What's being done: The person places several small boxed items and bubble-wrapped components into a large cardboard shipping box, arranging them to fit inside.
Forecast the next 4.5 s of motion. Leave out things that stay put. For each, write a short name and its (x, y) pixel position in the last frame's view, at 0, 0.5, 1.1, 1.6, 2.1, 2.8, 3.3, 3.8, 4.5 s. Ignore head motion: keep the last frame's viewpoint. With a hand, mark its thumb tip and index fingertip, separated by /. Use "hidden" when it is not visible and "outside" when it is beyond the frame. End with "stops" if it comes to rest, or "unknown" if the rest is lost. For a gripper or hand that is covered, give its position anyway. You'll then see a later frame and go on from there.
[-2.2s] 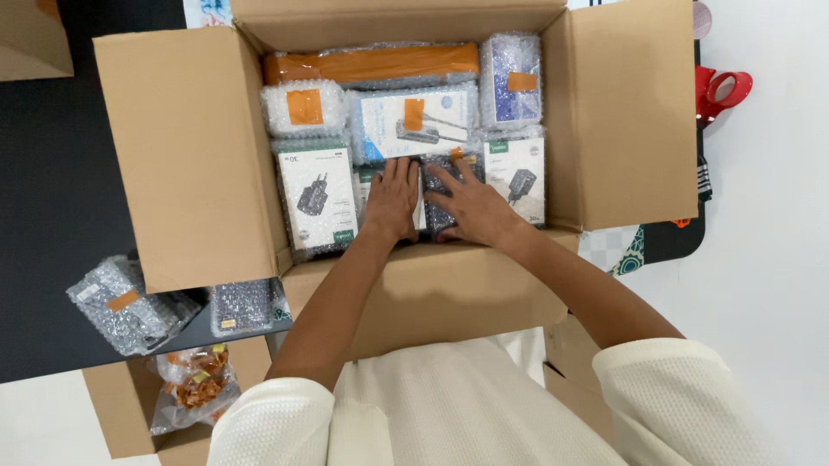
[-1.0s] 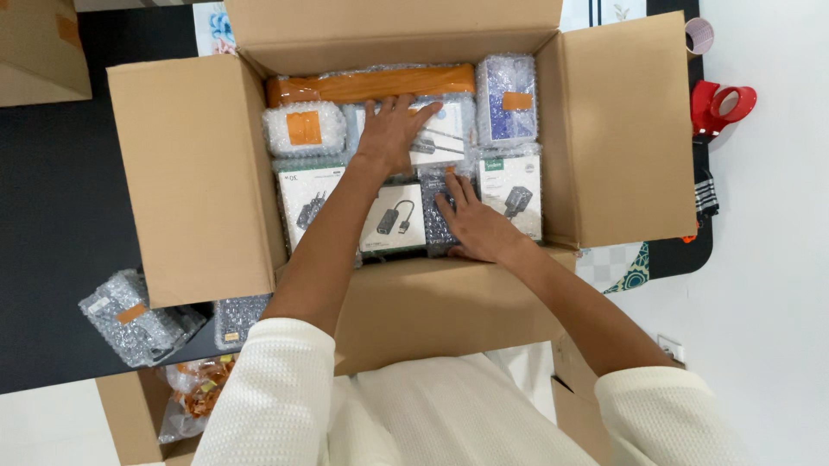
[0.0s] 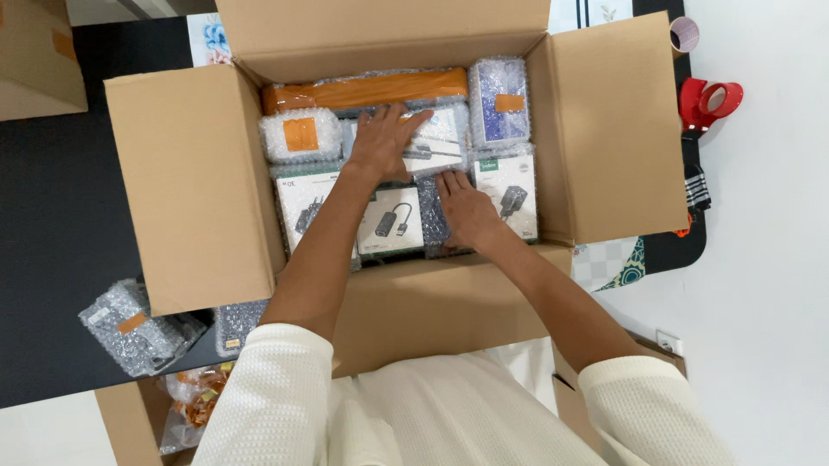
bubble-wrapped dark cable box with yellow labels: (238, 326) (238, 326) (238, 326) (238, 326) (247, 309) (177, 403) (369, 286) (403, 196) (389, 211)
left hand: (403, 179)/(428, 114) (407, 177)/(433, 123) (384, 153)/(382, 146) (192, 360)/(187, 351) (247, 340)/(233, 343) (170, 412)/(116, 441) (346, 299)/(261, 288) (396, 197)/(362, 140) (386, 218)/(368, 174)
right hand: (448, 248)/(437, 176) (445, 244)/(442, 186) (447, 243)/(446, 184) (346, 240)/(325, 222) (269, 288)/(255, 258) (250, 400)/(244, 413) (415, 306)/(431, 277) (427, 196)/(440, 152) (413, 209)/(402, 165)

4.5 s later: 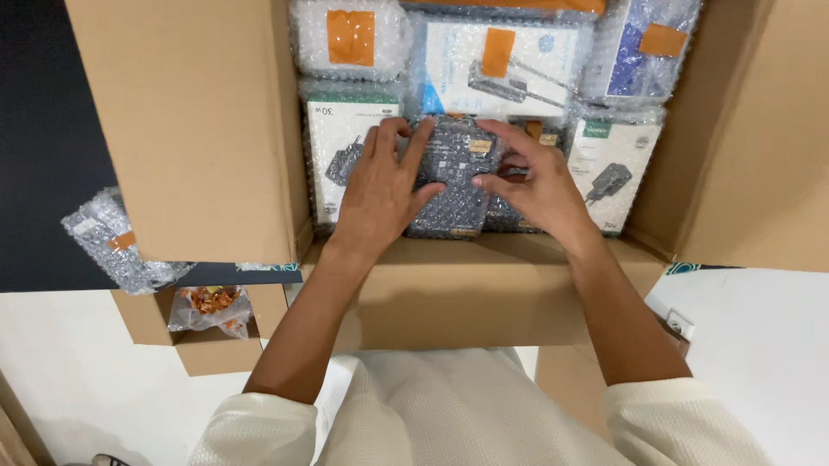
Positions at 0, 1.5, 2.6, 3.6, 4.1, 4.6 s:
bubble-wrapped dark cable box with yellow labels: (447, 179) (451, 195) (429, 192) stops
bubble-wrapped gray box with white barcode: (244, 237) (244, 237) (244, 237) (202, 262) (190, 355) (400, 354)
left hand: (441, 187)/(430, 123) (440, 250)/(441, 146) (215, 311)/(192, 312) (195, 295)/(228, 278) (179, 346)/(186, 339) (288, 327)/(321, 273)
right hand: (479, 182)/(478, 120) (448, 220)/(474, 137) (247, 352)/(227, 345) (211, 262)/(182, 219) (240, 400)/(250, 383) (461, 388)/(466, 394)

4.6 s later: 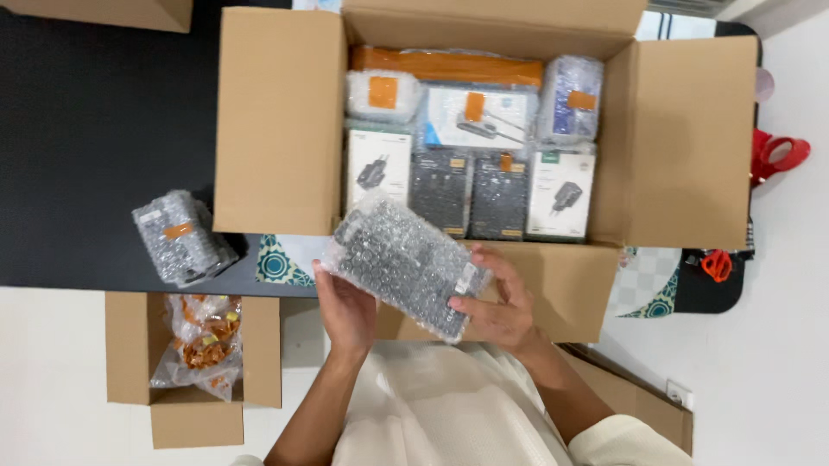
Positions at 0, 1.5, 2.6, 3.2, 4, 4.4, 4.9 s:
bubble-wrapped gray box with white barcode: (404, 265) (497, 190) (495, 197) (494, 201) (495, 193) stops
left hand: (314, 264)/(345, 231) (489, 195)/(467, 157) (498, 216)/(476, 145) (498, 216)/(482, 158) (481, 219)/(456, 168) (446, 295)/(452, 234) (278, 255)/(273, 248)
right hand: (451, 301)/(455, 304) (510, 207)/(519, 150) (499, 181)/(503, 156) (499, 180)/(509, 159) (509, 242)/(512, 182) (508, 239)/(509, 178) (282, 234)/(264, 211)

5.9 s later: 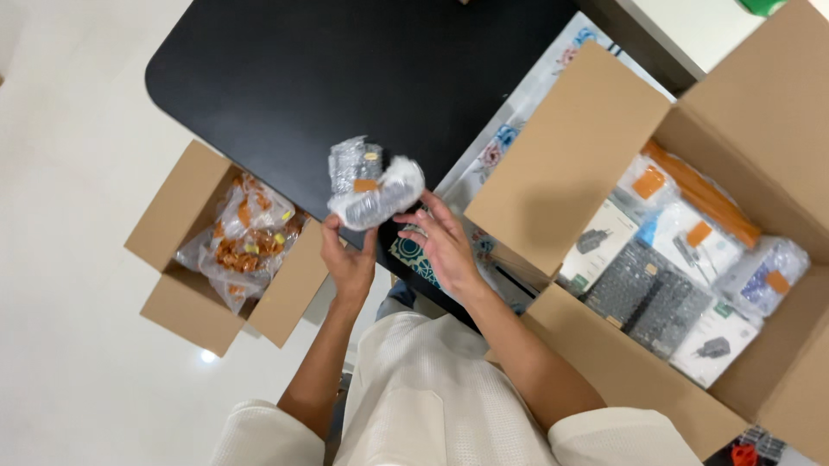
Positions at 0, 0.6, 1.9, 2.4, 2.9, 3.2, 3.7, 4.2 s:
bubble-wrapped box with black hang tab and orange tape: (378, 194) (611, 316) (707, 344) (715, 353) stops
bubble-wrapped dark box with orange tape and yellow labels: (355, 162) (355, 162) (355, 162) (355, 162) (352, 180) (359, 180) (369, 178) (590, 225)
left hand: (373, 226)/(347, 223) (605, 273)/(612, 254) (699, 350)/(715, 312) (603, 269)/(620, 243) (335, 205)/(322, 192) (347, 204)/(331, 194) (365, 220)/(339, 201) (581, 252)/(575, 213)
right hand: (418, 212)/(416, 188) (615, 339)/(640, 307) (709, 373)/(732, 349) (629, 255)/(637, 234) (372, 202)/(371, 184) (368, 206)/(378, 182) (399, 213)/(410, 177) (600, 262)/(628, 243)

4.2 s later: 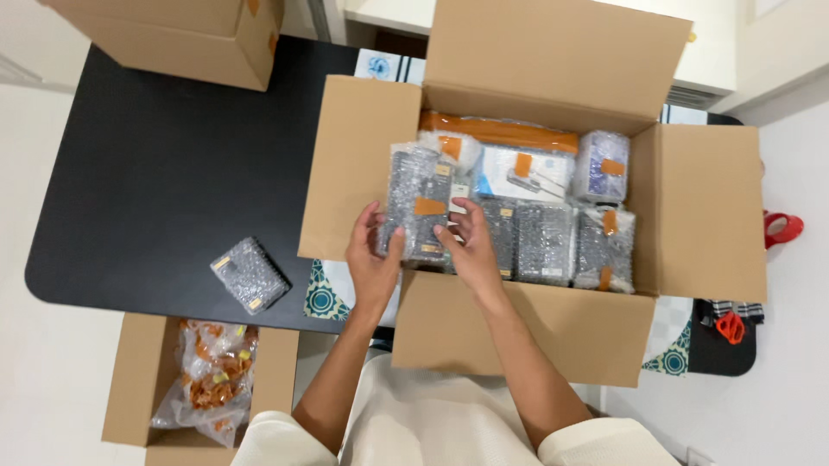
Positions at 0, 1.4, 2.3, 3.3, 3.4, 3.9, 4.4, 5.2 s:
bubble-wrapped dark box with orange tape and yellow labels: (420, 205) (442, 214) (491, 235) (495, 242) stops
flat bubble-wrapped dark adapter box: (250, 274) (250, 274) (250, 274) (250, 274) (250, 274) (263, 282) (221, 259) (557, 193)
left hand: (401, 231)/(377, 204) (449, 254)/(424, 228) (470, 259)/(471, 225) (261, 290)/(258, 277) (242, 308)/(223, 296) (269, 302)/(253, 295) (227, 297)/(214, 259) (536, 226)/(506, 193)
right hand: (439, 230)/(456, 203) (460, 240)/(470, 220) (505, 253)/(516, 232) (296, 294)/(284, 282) (273, 303)/(272, 290) (283, 288)/(292, 267) (250, 287)/(256, 257) (575, 231)/(606, 213)

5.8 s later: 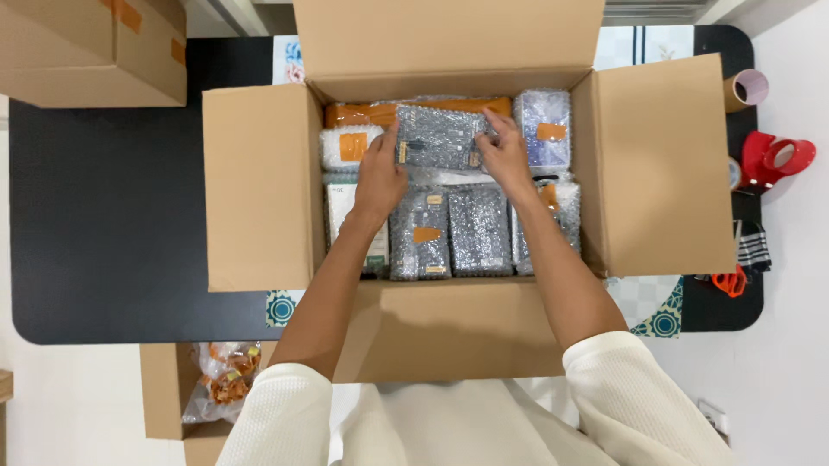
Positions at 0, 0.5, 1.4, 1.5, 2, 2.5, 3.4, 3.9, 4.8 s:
flat bubble-wrapped dark adapter box: (442, 138) (435, 150) (436, 160) (437, 162) (445, 156) stops
left hand: (397, 170)/(397, 121) (390, 183)/(400, 154) (401, 210)/(402, 176) (400, 212)/(401, 179) (401, 206)/(400, 175) (396, 205)/(398, 172) (416, 198)/(412, 168) (421, 212)/(413, 179) (281, 307)/(270, 289)
right hand: (474, 140)/(480, 109) (469, 147)/(466, 118) (455, 188)/(479, 160) (450, 195)/(479, 162) (447, 199)/(480, 160) (474, 219)/(484, 179) (473, 200)/(498, 163) (475, 194)/(481, 173) (647, 283)/(655, 270)

